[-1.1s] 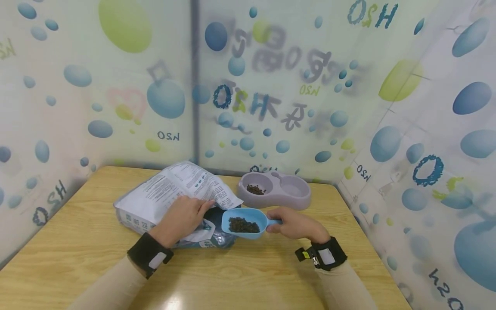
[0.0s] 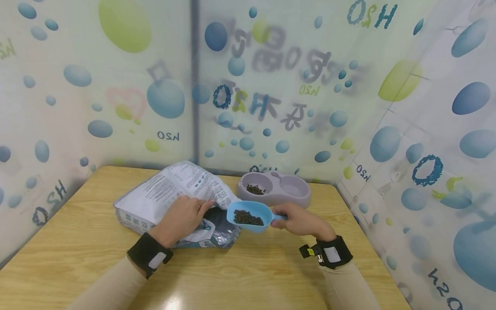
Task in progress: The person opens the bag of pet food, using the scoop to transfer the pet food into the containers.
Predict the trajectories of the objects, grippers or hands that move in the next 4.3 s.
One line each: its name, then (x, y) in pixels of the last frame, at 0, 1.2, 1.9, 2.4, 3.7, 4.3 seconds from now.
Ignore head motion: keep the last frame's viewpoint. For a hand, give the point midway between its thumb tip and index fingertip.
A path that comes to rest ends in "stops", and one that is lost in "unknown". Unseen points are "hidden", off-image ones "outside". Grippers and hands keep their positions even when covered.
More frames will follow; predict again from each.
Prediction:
light blue plastic scoop: (252, 216) (257, 205) (261, 200) (264, 197) (272, 189) (272, 183)
right hand: (269, 226) (272, 217) (272, 212) (276, 210) (280, 202) (280, 186)

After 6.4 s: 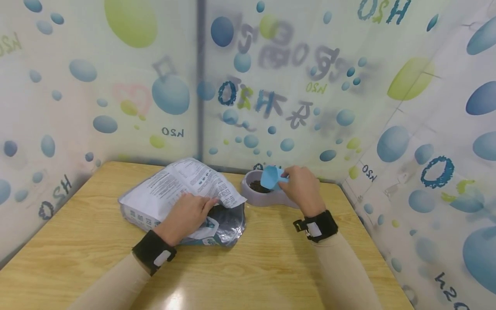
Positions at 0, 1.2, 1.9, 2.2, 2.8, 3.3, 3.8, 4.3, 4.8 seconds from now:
light blue plastic scoop: (272, 177) (262, 191) (257, 202) (254, 209) (252, 215) (249, 222) (240, 225) (233, 220) (229, 217)
right hand: (277, 181) (274, 197) (272, 206) (270, 212) (269, 217) (263, 221) (251, 221) (240, 217) (233, 219)

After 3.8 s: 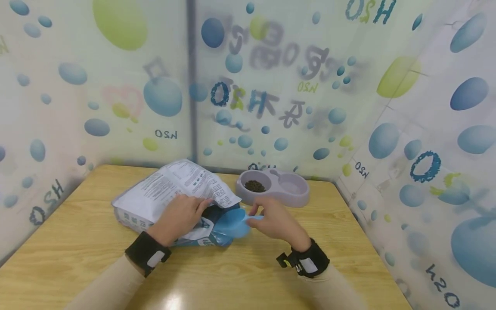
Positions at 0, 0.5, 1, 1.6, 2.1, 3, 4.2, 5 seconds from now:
light blue plastic scoop: (234, 224) (227, 220) (223, 217) (221, 216) (223, 216) (226, 219) (238, 221) (249, 221)
right hand: (245, 220) (234, 217) (228, 219) (226, 221) (228, 221) (237, 225) (255, 228) (267, 227)

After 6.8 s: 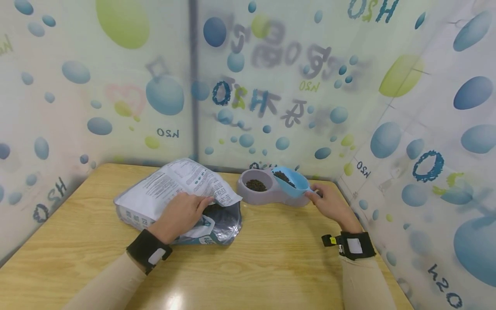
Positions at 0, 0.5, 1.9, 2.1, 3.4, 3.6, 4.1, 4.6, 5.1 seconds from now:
light blue plastic scoop: (292, 183) (303, 183) (305, 186) (304, 185) (302, 180) (299, 179) (283, 182) (266, 194) (249, 218)
right hand: (303, 196) (311, 196) (320, 184) (317, 181) (315, 180) (311, 184) (295, 189) (281, 200) (266, 219)

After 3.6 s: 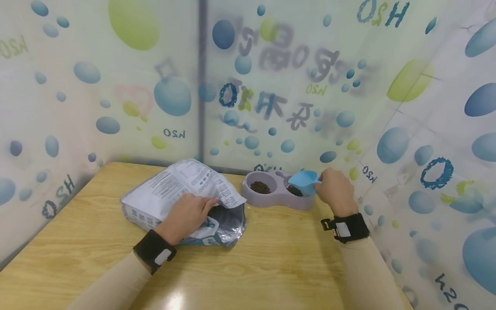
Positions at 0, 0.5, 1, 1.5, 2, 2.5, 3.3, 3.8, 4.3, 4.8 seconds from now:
light blue plastic scoop: (305, 182) (288, 185) (271, 196) (253, 220) (241, 222) (234, 221) (226, 215) (227, 214) (227, 216) (229, 218)
right hand: (317, 187) (299, 192) (285, 203) (270, 222) (256, 223) (242, 221) (230, 218) (232, 221) (235, 227) (240, 229)

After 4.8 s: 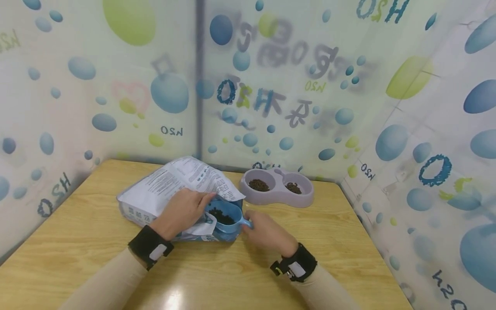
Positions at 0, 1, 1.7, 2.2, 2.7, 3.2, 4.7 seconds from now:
light blue plastic scoop: (227, 216) (233, 217) (238, 219) (243, 216) (245, 215) (246, 215) (260, 195)
right hand: (238, 227) (250, 224) (256, 225) (261, 224) (263, 223) (266, 222) (274, 205)

